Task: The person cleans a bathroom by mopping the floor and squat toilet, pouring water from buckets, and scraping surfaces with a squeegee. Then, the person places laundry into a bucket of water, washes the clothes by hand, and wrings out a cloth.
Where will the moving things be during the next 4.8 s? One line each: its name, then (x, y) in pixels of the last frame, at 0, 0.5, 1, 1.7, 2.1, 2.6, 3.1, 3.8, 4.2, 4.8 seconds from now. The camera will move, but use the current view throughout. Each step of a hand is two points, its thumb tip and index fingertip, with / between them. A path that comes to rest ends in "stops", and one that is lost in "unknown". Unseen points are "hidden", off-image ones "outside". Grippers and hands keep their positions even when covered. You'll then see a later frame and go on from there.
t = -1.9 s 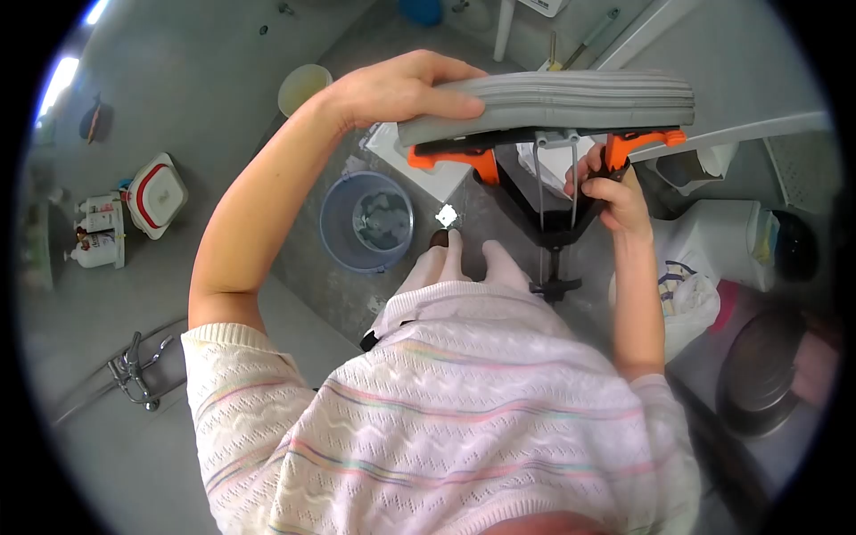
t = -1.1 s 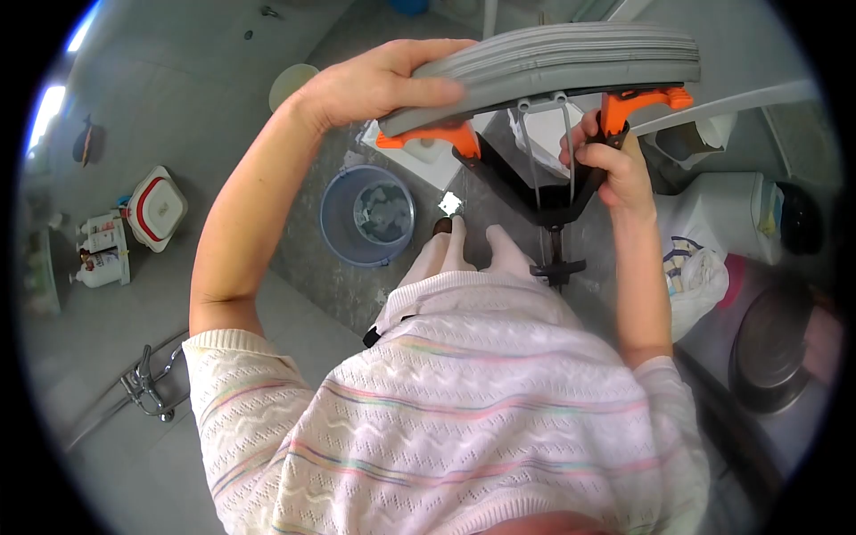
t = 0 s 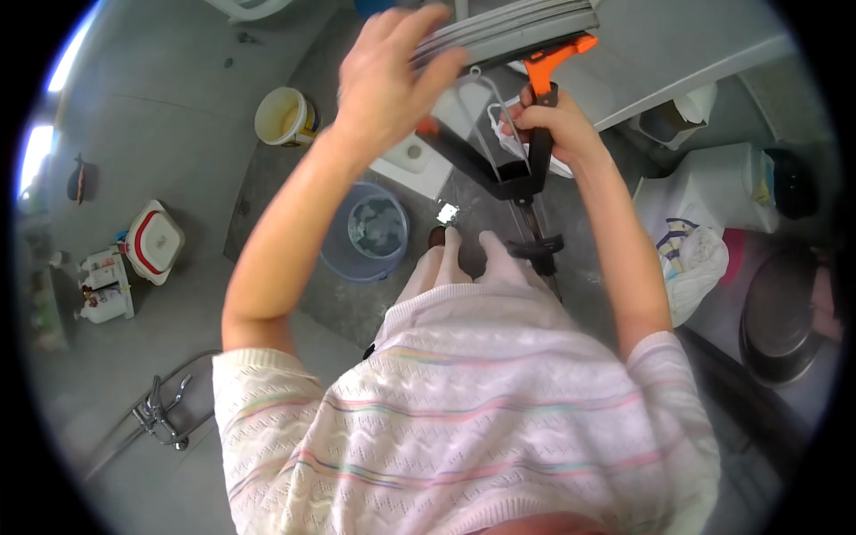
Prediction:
sponge mop with orange clips and metal handle: (518, 183) (502, 161) (496, 181) (482, 201) (445, 175) (435, 187) (446, 195) (430, 143) (458, 146) (474, 147)
translucent blue bucket: (366, 231) (366, 231) (366, 231) (366, 231) (366, 231) (366, 231) (366, 231) (372, 234) (367, 191) (377, 145)
left hand: (454, 53)/(440, 14) (504, 161)/(518, 171) (454, 128)/(466, 142) (475, 160)/(462, 157) (475, 177)/(464, 169) (417, 165)/(401, 150) (376, 264)/(370, 266) (349, 275)/(345, 278) (347, 225)/(344, 228) (371, 145)/(368, 148)
right hand: (522, 116)/(529, 109) (474, 54)/(474, 48) (565, 302)/(575, 300) (513, 255)/(520, 252) (478, 220)/(482, 220) (489, 249)/(495, 243) (482, 240)/(487, 234) (445, 153)/(448, 155) (517, 175)/(512, 182) (603, 230)/(596, 241)

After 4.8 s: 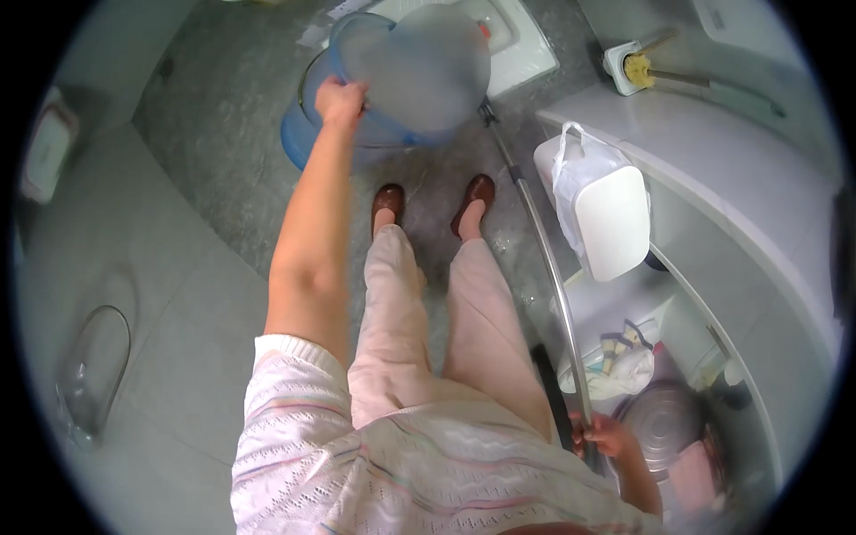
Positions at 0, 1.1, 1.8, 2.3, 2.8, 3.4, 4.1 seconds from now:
sponge mop with orange clips and metal handle: (515, 174) (537, 326) (549, 335) (542, 318) (528, 303) (518, 191) (503, 179)
translucent blue bucket: (374, 91) (304, 227) (304, 227) (304, 227) (304, 227) (304, 189) (348, 119)
left hand: (364, 86)/(356, 88) (513, 312)/(504, 290) (565, 314)/(559, 310) (563, 308)/(552, 295) (564, 324)/(548, 311) (284, 250)/(268, 252) (365, 107)/(356, 110)
right hand: (587, 434)/(573, 418) (576, 481)/(573, 455) (574, 481)/(565, 464) (566, 478)/(560, 459) (572, 483)/(560, 464) (592, 466)/(587, 443) (570, 472)/(567, 450)

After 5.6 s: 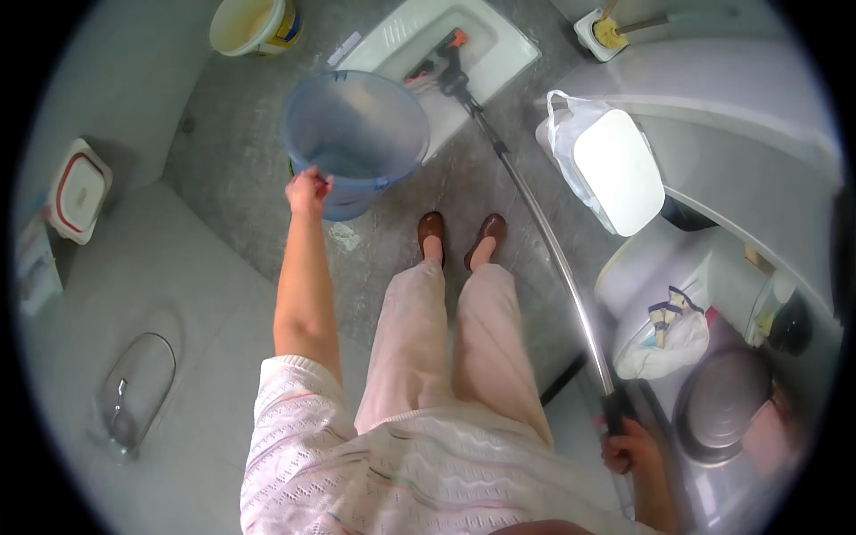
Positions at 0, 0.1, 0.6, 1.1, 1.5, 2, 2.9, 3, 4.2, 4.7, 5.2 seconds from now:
sponge mop with orange clips and metal handle: (514, 171) (512, 167) (513, 182) (541, 243) (557, 261) (540, 256) (487, 179) (495, 183) (446, 173) (463, 185) (467, 178)
translucent blue bucket: (354, 138) (344, 150) (332, 205) (335, 215) stops
left hand: (316, 170)/(316, 171) (306, 201)/(301, 198) (325, 264)/(326, 266) (586, 277)/(580, 270) (587, 275)/(582, 282) (580, 270)/(573, 277) (566, 254)/(561, 258) (574, 261)/(565, 274) (442, 112)/(432, 128) (412, 77)/(411, 94) (468, 123)/(458, 133)
right hand: (613, 444)/(600, 423) (620, 440)/(606, 421) (608, 444)/(595, 428) (620, 457)/(609, 440) (618, 456)/(610, 444) (610, 450)/(603, 437) (577, 476)/(568, 455) (570, 412)/(563, 391) (547, 466)/(557, 454) (571, 512)/(579, 502) (561, 477)/(571, 464)

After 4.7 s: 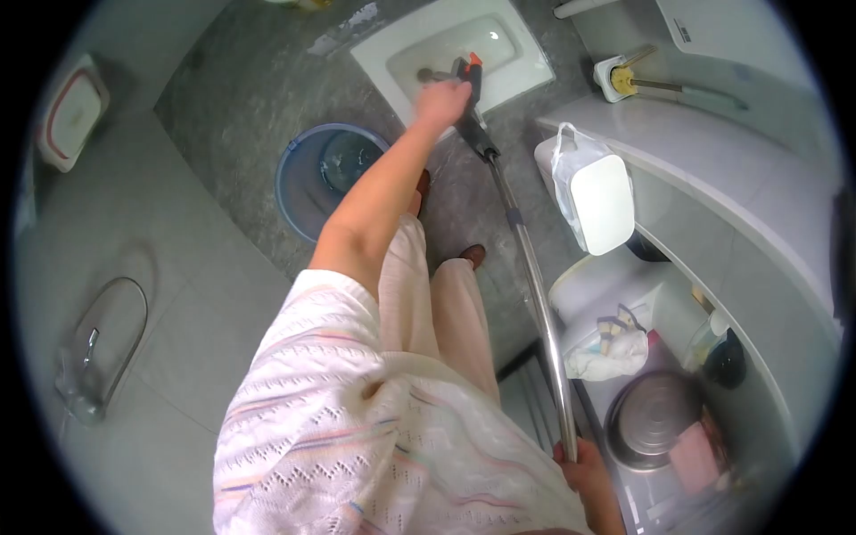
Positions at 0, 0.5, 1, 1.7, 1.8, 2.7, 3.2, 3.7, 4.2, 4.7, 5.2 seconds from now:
sponge mop with orange clips and metal handle: (508, 198) (509, 192) (512, 199) (519, 181) (519, 176) (497, 151) (516, 175) (519, 180) (512, 183) (507, 183) (502, 183)
translucent blue bucket: (328, 178) (328, 178) (328, 178) (328, 178) (328, 178) (372, 147) (423, 102) (404, 96) (403, 92) (414, 94) (405, 97)
left hand: (468, 86)/(458, 98) (508, 143)/(494, 146) (511, 144)/(500, 155) (464, 91)/(445, 79) (424, 104)/(400, 91) (321, 177)/(319, 180) (425, 58)/(422, 62) (342, 94)/(338, 95) (389, 71)/(376, 55) (414, 69)/(409, 48) (412, 73)/(408, 57)
right hand: (553, 462)/(558, 455) (548, 431)/(555, 421) (560, 428)/(563, 418) (579, 433)/(584, 421) (580, 415)/(583, 403) (558, 324)/(561, 317) (551, 329)/(551, 324) (544, 333)/(540, 327) (531, 332)/(530, 328) (525, 330)/(525, 327) (521, 331)/(522, 327)

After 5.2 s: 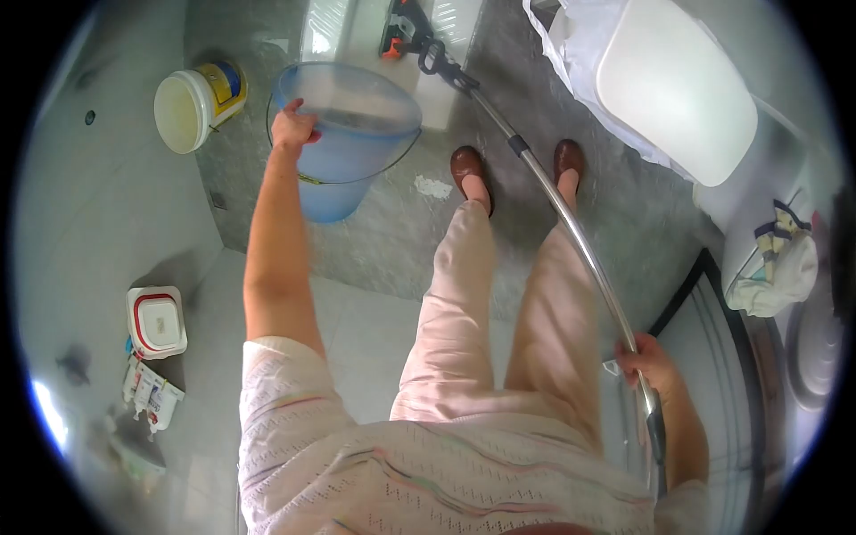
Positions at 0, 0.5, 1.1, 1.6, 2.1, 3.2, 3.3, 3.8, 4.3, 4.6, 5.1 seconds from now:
sponge mop with orange clips and metal handle: (519, 146) (519, 146) (529, 151) (509, 229) (411, 232) (371, 238) (373, 239) (374, 231) (362, 235) (343, 290) (372, 326)
translucent blue bucket: (344, 134) (351, 136) (282, 137) (342, 279) (364, 308) (407, 342) (387, 325) (330, 297) (306, 305) stops
left hand: (312, 119)/(303, 102) (343, 147)/(348, 143) (319, 162)/(327, 151) (355, 352)/(356, 346) (381, 360)/(383, 357) (373, 364)/(377, 360) (373, 366)/(376, 363) (335, 320)/(335, 317) (309, 339)/(301, 338) (278, 439)/(277, 437) (242, 457)/(238, 452)
right hand: (620, 362)/(623, 354) (617, 353)/(618, 346) (624, 363)/(623, 358) (649, 397)/(648, 375) (586, 408)/(588, 392) (506, 433)/(515, 415) (505, 431)/(516, 414) (505, 431)/(512, 419) (518, 420)/(521, 409) (499, 417)/(509, 417) (502, 411)/(511, 414)

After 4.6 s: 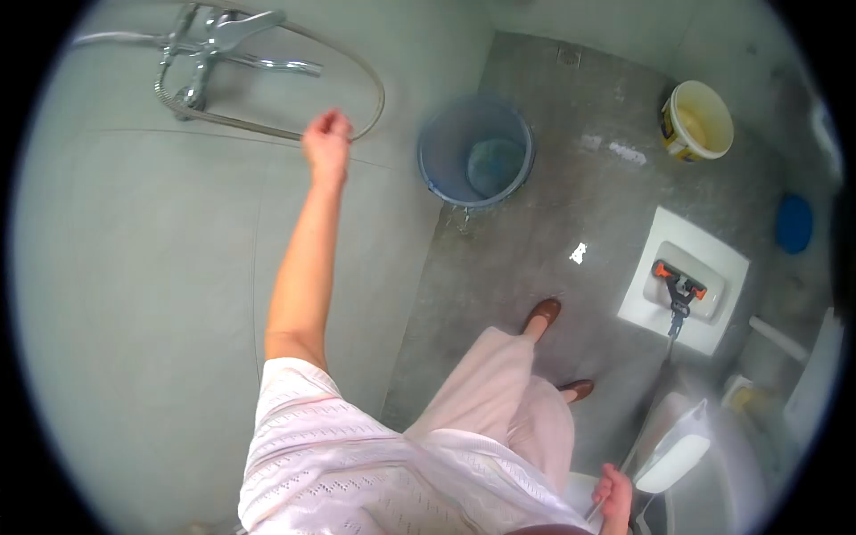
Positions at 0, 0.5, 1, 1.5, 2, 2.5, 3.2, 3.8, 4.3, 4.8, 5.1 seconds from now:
sponge mop with orange clips and metal handle: (667, 354) (659, 383) (664, 389) (657, 459) (653, 465) (692, 459) (704, 438) (716, 440) (698, 431) (713, 430) (717, 446)
left hand: (345, 118)/(339, 111) (283, 18)/(291, 12) (401, 81)/(408, 72) (624, 390)/(621, 379) (638, 475)/(630, 478) (739, 376)/(725, 371) (701, 458)/(692, 451) (757, 393)/(740, 389) (694, 461)/(688, 454) (713, 450)/(707, 442) (753, 371)/(741, 352)
right hand: (611, 467)/(610, 470) (610, 465)/(608, 470) (613, 467)/(613, 476) outside outside outside (604, 526)/(606, 526) outside (602, 527)/(605, 527) (614, 526)/(618, 526) outside

